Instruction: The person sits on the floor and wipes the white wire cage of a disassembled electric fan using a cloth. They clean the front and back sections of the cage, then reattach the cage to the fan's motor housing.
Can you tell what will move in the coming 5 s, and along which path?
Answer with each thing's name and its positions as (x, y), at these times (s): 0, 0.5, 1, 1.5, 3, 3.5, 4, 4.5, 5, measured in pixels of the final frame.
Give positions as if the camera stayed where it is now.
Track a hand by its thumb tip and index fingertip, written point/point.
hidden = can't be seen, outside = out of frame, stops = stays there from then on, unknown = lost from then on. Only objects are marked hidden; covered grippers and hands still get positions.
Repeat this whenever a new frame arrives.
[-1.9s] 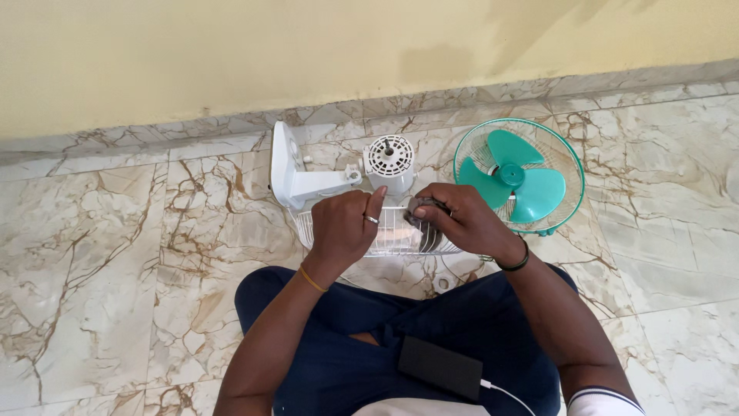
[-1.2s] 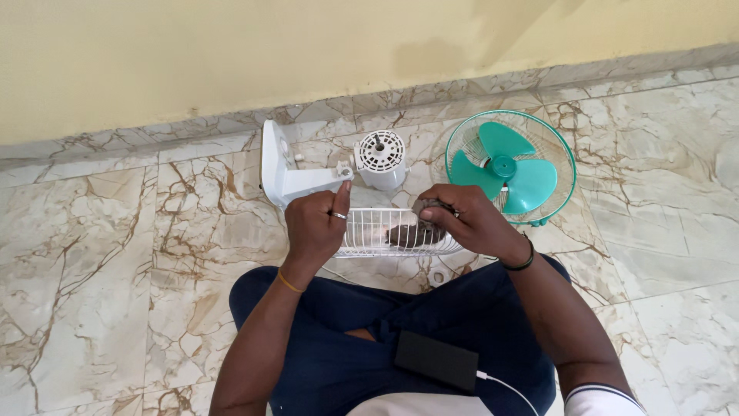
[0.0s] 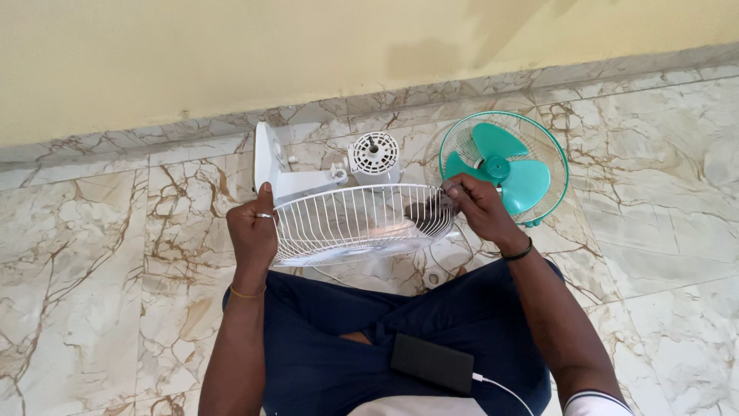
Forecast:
white wire fan cage: (363, 226) (367, 244) (374, 232) (369, 229) (363, 227) (368, 243) (352, 228) (367, 195) (364, 202)
grey-brown cloth: (436, 208) (386, 232) (446, 207) (404, 216) (448, 204) (400, 228) (468, 220) (444, 214) (451, 184)
left hand: (268, 187)/(271, 230) (325, 201)/(316, 236) (282, 194)/(300, 209) (355, 197)/(337, 225) (253, 197)/(258, 237) (368, 217)/(340, 239) (209, 225)/(234, 249) (316, 277)/(318, 232) (352, 274)/(351, 231)
right hand: (451, 188)/(443, 193) (388, 225)/(388, 218) (458, 186)/(451, 192) (404, 203)/(404, 201) (460, 179)/(452, 192) (391, 209)/(398, 209) (446, 201)/(447, 197) (444, 193)/(442, 197) (478, 170)/(467, 172)

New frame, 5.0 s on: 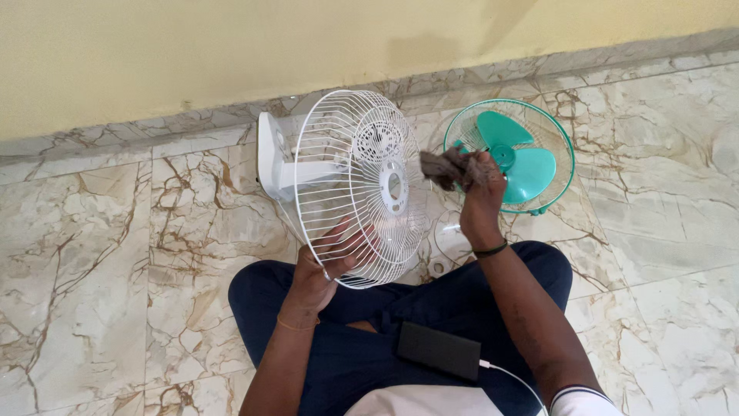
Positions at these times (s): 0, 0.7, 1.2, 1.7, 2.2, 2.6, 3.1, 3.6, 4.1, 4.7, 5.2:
white wire fan cage: (363, 188) (367, 204) (358, 193) (366, 192) (361, 208) (367, 196) (365, 197) (378, 216) (380, 210) (377, 221) (377, 225)
grey-brown cloth: (450, 169) (401, 175) (410, 186) (408, 205) (401, 202) (413, 185) (460, 147) (392, 172) (398, 174) (404, 136) (402, 135)
left hand: (352, 260)/(350, 217) (359, 275)/(357, 236) (337, 279)/(332, 237) (342, 282)/(338, 241) (340, 280)/(338, 239) (346, 287)/(343, 248) (348, 278)/(346, 241) (364, 285)/(368, 248) (364, 294)/(368, 261) (369, 301)/(376, 274) (368, 300)/(376, 282)
right hand: (478, 154)/(466, 157) (389, 219)/(387, 175) (396, 205)/(399, 167) (426, 195)/(415, 183) (408, 228)/(389, 216) (417, 209)/(402, 194) (465, 170)/(471, 155) (386, 220)/(381, 176) (397, 223)/(391, 180) (419, 158)/(404, 135) (421, 156)/(406, 125)

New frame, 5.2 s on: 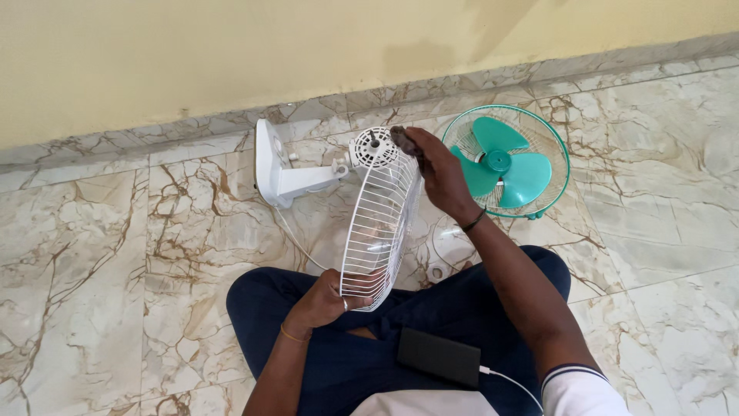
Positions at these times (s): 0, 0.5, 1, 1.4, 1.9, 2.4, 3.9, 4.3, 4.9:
white wire fan cage: (379, 229) (373, 227) (370, 217) (354, 207) (354, 200) (352, 197) (397, 215) (377, 195) (371, 188)
grey-brown cloth: (404, 140) (403, 157) (404, 165) (411, 170) (354, 219) (387, 194) (415, 249) (419, 243) (422, 234)
left hand: (370, 304)/(378, 286) (355, 293)/(365, 263) (342, 201)/(337, 217) (317, 180)/(313, 193) (307, 171)/(304, 190) (303, 172)/(302, 192) (362, 246)/(349, 233) (324, 247)/(312, 240) (350, 275)/(328, 261)
right hand: (423, 160)/(408, 130) (421, 174)/(405, 151) (417, 201)/(399, 180) (425, 186)/(416, 167) (373, 234)/(355, 226) (399, 199)/(394, 188) (427, 246)/(421, 237) (442, 254)/(433, 252) (431, 225)/(422, 221)

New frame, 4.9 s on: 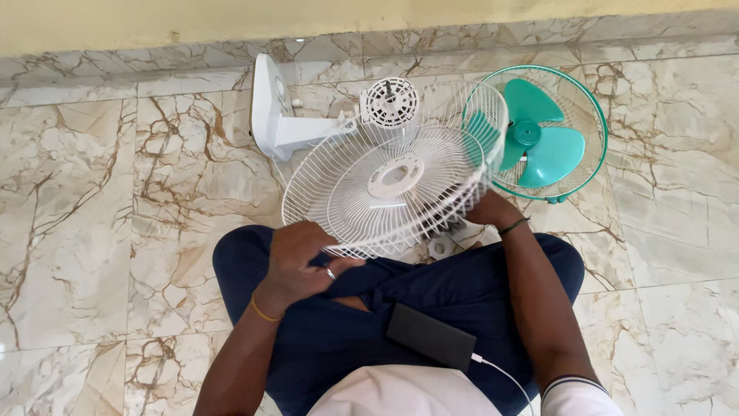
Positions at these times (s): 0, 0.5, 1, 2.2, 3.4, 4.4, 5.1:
white wire fan cage: (395, 171) (415, 115) (399, 99) (385, 131) (392, 125) stops
left hand: (361, 265)/(338, 248) (356, 196)/(365, 187) (312, 148)/(320, 140) (325, 164)/(331, 160) (287, 158)/(309, 158) (319, 177)/(340, 174) (357, 203)/(359, 181)
right hand: (451, 208)/(440, 202) (492, 153)/(480, 136) (468, 146)/(461, 127) (463, 155)/(448, 143) (468, 140)/(453, 139) (466, 141)/(471, 131) (475, 139)/(477, 130)

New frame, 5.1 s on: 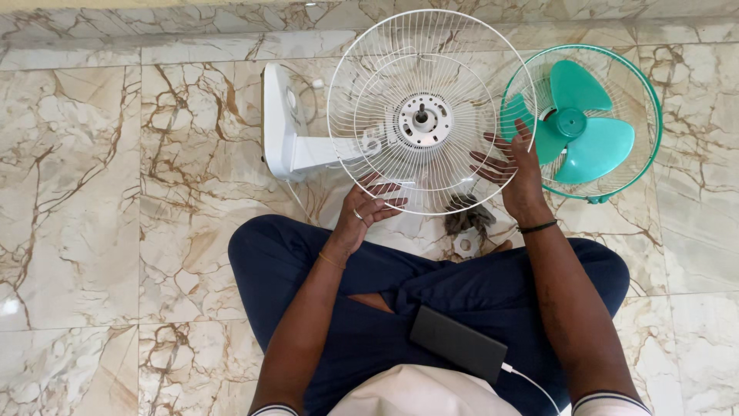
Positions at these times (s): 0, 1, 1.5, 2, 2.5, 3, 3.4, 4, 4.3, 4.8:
white wire fan cage: (428, 116) (423, 108) (423, 110) (426, 127) (421, 118) (412, 114) (422, 109) stops
left hand: (380, 200)/(383, 172) (351, 178)/(358, 155) (347, 177)/(345, 150) (332, 169)/(327, 128) (297, 158)/(330, 150) (320, 154)/(314, 120) (319, 149)/(319, 120) (323, 140)/(326, 122) (336, 144)/(330, 124) (333, 146)/(338, 130)
right hand: (519, 135)/(518, 120) (509, 136)/(518, 113) (489, 162)/(512, 125) (569, 154)/(525, 119) (507, 173)/(501, 143) (508, 182)/(489, 147) (495, 179)/(496, 145) (478, 175)/(486, 153) (489, 165)/(487, 149) (500, 154)/(496, 138)

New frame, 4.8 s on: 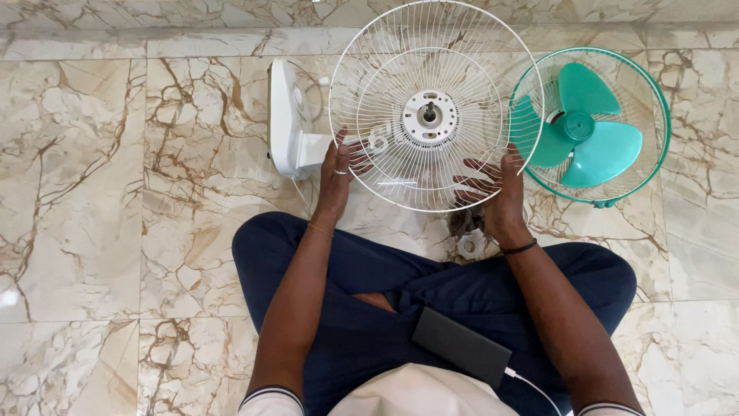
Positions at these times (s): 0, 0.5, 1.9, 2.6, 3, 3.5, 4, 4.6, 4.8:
white wire fan cage: (433, 112) (432, 113) (441, 107) (440, 111) (432, 129) (435, 131) (443, 133) (434, 139) (431, 140)
left hand: (341, 144)/(347, 128) (334, 145)/(353, 167) (350, 152)/(336, 141) (343, 149)/(327, 138) (338, 157)/(331, 151) (340, 168)/(338, 140) (340, 172)/(330, 144) (332, 165)/(327, 150) (318, 154)/(325, 146)
right hand: (508, 156)/(503, 140) (507, 156)/(507, 140) (499, 174)/(503, 136) (503, 174)/(507, 133) (500, 179)/(495, 145) (498, 194)/(494, 163) (501, 202)/(503, 168) (495, 204)/(502, 176) (493, 205)/(501, 176)

